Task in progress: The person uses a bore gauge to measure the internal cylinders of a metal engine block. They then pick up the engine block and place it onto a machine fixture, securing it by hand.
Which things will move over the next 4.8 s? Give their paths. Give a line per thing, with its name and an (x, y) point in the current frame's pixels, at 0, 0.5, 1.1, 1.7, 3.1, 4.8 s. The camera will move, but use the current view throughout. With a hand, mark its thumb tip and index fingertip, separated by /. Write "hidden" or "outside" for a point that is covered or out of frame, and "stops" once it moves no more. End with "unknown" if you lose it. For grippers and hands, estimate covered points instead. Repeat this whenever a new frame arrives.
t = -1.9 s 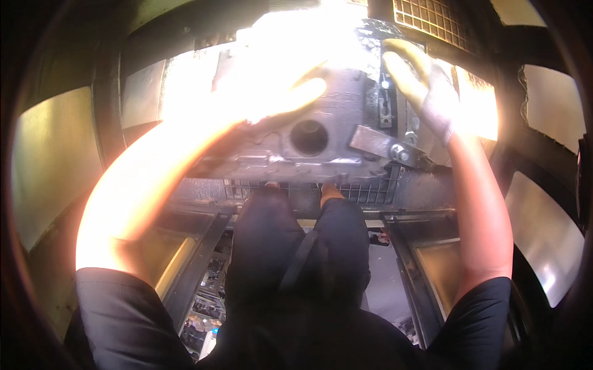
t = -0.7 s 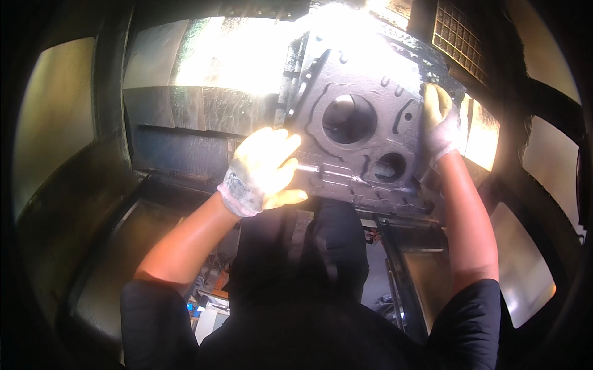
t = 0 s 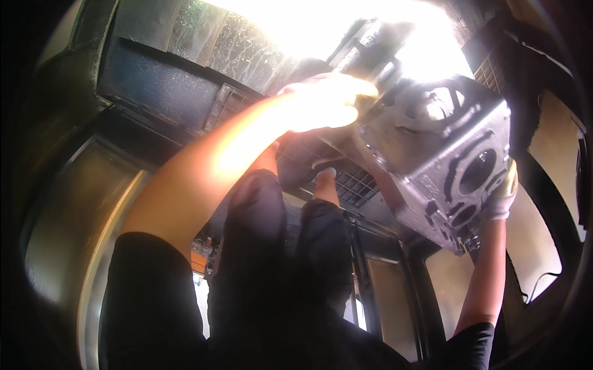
grey cast metal engine block: (437, 157) (442, 159) (439, 158) (439, 158) (479, 125) (429, 161)
left hand: (354, 110)/(365, 97) (368, 117)/(368, 111) (376, 107)/(378, 108) (376, 110)/(380, 103) (422, 144)/(435, 114) (364, 113)/(374, 105)
right hand: (512, 161)/(499, 151) (513, 171)/(506, 161) (514, 168)/(505, 159) (513, 168)/(506, 159) (446, 160)/(453, 131) (516, 145)/(507, 132)

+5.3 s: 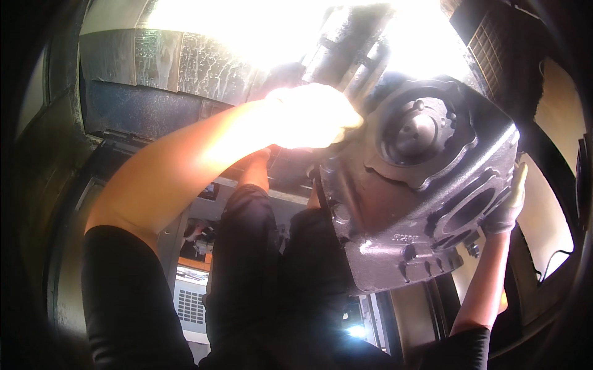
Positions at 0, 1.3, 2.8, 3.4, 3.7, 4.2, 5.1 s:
grey cast metal engine block: (417, 180) (415, 184) (425, 191) (467, 203) (460, 191) (474, 232) (473, 222)
left hand: (339, 131)/(348, 124) (346, 132)/(351, 123) (308, 111)/(317, 87) (363, 262)/(429, 236) (351, 242)/(422, 215) (476, 228)/(501, 207) (483, 203)/(504, 183)
right hand: (526, 169)/(504, 156) (524, 171)/(504, 158) (522, 170)/(507, 154) (502, 209)/(512, 184) (485, 177)/(492, 146) (473, 246)/(487, 217) (451, 168)/(452, 162)

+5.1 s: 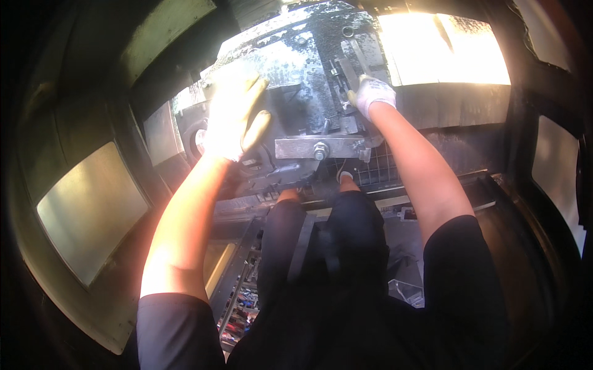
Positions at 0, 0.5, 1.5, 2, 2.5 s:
slotted steel clamp plate: (347, 85) (347, 89) (343, 95) (463, 237) (347, 353)
left hand: (264, 114)/(263, 80) (265, 113)/(262, 80) (261, 111)/(261, 80) (256, 106)/(252, 76) (326, 270)/(347, 252)
right hand: (350, 93)/(363, 85) (353, 92)/(360, 84) (343, 114)/(337, 89) (479, 262)/(472, 205) (337, 344)/(361, 340)

